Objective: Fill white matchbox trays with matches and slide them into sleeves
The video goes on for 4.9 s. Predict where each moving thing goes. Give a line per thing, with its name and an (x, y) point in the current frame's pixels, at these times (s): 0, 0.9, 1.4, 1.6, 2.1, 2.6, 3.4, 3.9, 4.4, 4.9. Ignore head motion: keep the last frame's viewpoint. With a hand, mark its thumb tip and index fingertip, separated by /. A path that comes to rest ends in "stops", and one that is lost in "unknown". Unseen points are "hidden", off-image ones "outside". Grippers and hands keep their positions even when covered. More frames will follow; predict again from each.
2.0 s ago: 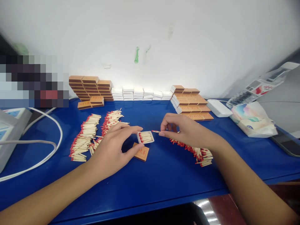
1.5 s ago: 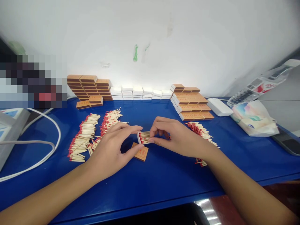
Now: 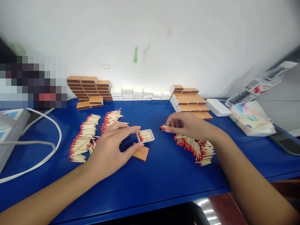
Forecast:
small bunch of red-tipped matches: hidden hidden hidden hidden (169, 126) (170, 126) (148, 137) hidden hidden hidden
right hand: (163, 130)/(168, 130) (167, 128)/(169, 129) (168, 125)/(172, 128) (168, 123)/(173, 127) (171, 127)/(175, 129) (170, 127)/(176, 129) (152, 137)/(154, 140) (161, 123)/(161, 125) (169, 125)/(171, 128) (164, 124)/(166, 125)

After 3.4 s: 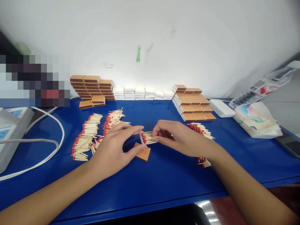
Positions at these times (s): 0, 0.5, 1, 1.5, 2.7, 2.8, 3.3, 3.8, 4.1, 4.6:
right hand: (154, 137)/(156, 140) (163, 123)/(163, 125) (170, 125)/(173, 128) (166, 124)/(168, 125) (161, 126)/(161, 128) (167, 122)/(168, 124) (169, 126)/(171, 129) (164, 128)/(170, 130) (166, 127)/(171, 130) (169, 125)/(172, 126)

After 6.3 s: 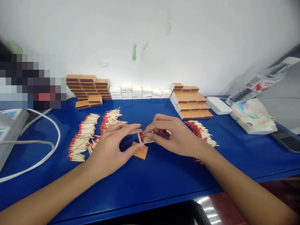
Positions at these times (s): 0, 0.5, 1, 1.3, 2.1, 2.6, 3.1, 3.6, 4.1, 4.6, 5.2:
white matchbox tray: (146, 137) (145, 137) (137, 125) (137, 124) (136, 123) (139, 123) hidden hidden hidden hidden hidden
orange matchbox sleeve: (140, 151) (140, 151) (140, 151) (145, 142) (153, 123) (154, 120) (145, 133) (145, 140) (191, 84) (185, 86) (187, 85)
left hand: (142, 143)/(141, 126) (142, 143)/(140, 124) (135, 131)/(131, 118) (135, 131)/(132, 120) (134, 129)/(131, 119) (137, 130)/(132, 119) (144, 144)/(139, 123) (145, 153)/(141, 124) (137, 142)/(142, 133) stops
right hand: (149, 135)/(144, 136) (146, 134)/(145, 131) (137, 170)/(142, 143) (149, 150)/(153, 142) (155, 130)/(160, 122) (156, 126)/(157, 118) (147, 143)/(147, 128) (150, 149)/(144, 132) (189, 87)/(194, 87) (185, 88)/(189, 86) (184, 89)/(187, 86)

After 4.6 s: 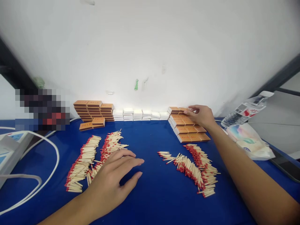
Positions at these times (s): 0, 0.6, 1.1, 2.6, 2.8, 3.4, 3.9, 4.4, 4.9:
white matchbox tray: hidden hidden hidden (151, 172) (151, 172) (147, 177) (145, 173) (144, 171) (143, 170)
left hand: (138, 169)/(144, 162) (138, 170)/(145, 163) (140, 172)/(146, 172) (144, 180)/(145, 167) (145, 185)/(150, 174) (144, 182)/(143, 184) (142, 176)/(142, 176) (140, 175)/(143, 167) (139, 173)/(138, 159)
right hand: (183, 112)/(187, 109) (182, 112)/(185, 110) (186, 110)/(185, 112) (163, 150)/(166, 152) (167, 152)/(171, 152) (165, 152)/(169, 155) (167, 153)/(171, 154) (164, 148)/(169, 150) (164, 149)/(167, 151)

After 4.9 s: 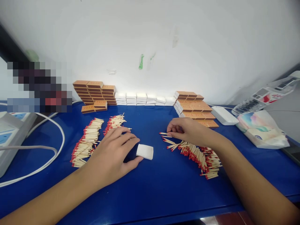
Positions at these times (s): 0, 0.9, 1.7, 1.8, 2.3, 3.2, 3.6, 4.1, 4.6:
small bunch of red-tipped matches: (165, 134) (162, 134) (161, 134) (160, 133) (147, 150) (147, 155) stops
left hand: (140, 155)/(141, 141) (142, 156)/(143, 149) (143, 158)/(141, 147) (140, 156)/(141, 148) (142, 154)/(141, 145) (143, 155)/(141, 148) stops
right hand: (168, 133)/(170, 136) (162, 133)/(166, 136) (161, 133)/(166, 136) (161, 133)/(166, 136) (153, 148)/(155, 150) (169, 140)/(173, 141) (169, 138)/(173, 139) (170, 140)/(174, 140) (167, 137)/(174, 138)

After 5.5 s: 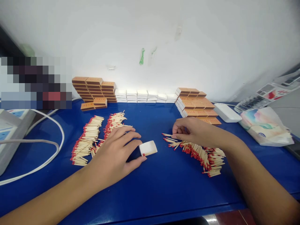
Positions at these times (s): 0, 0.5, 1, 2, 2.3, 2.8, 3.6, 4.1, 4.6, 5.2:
small bunch of red-tipped matches: (167, 135) (166, 135) (166, 135) (165, 134) (165, 134) (151, 145) hidden hidden hidden hidden
right hand: (172, 135)/(177, 137) (169, 136)/(175, 137) (169, 135)/(174, 137) (168, 134)/(171, 136) (167, 134)/(172, 137) (156, 143)/(159, 146) (172, 138)/(176, 138) (170, 138)/(174, 140) (171, 138)/(174, 139) (166, 137)/(171, 139)

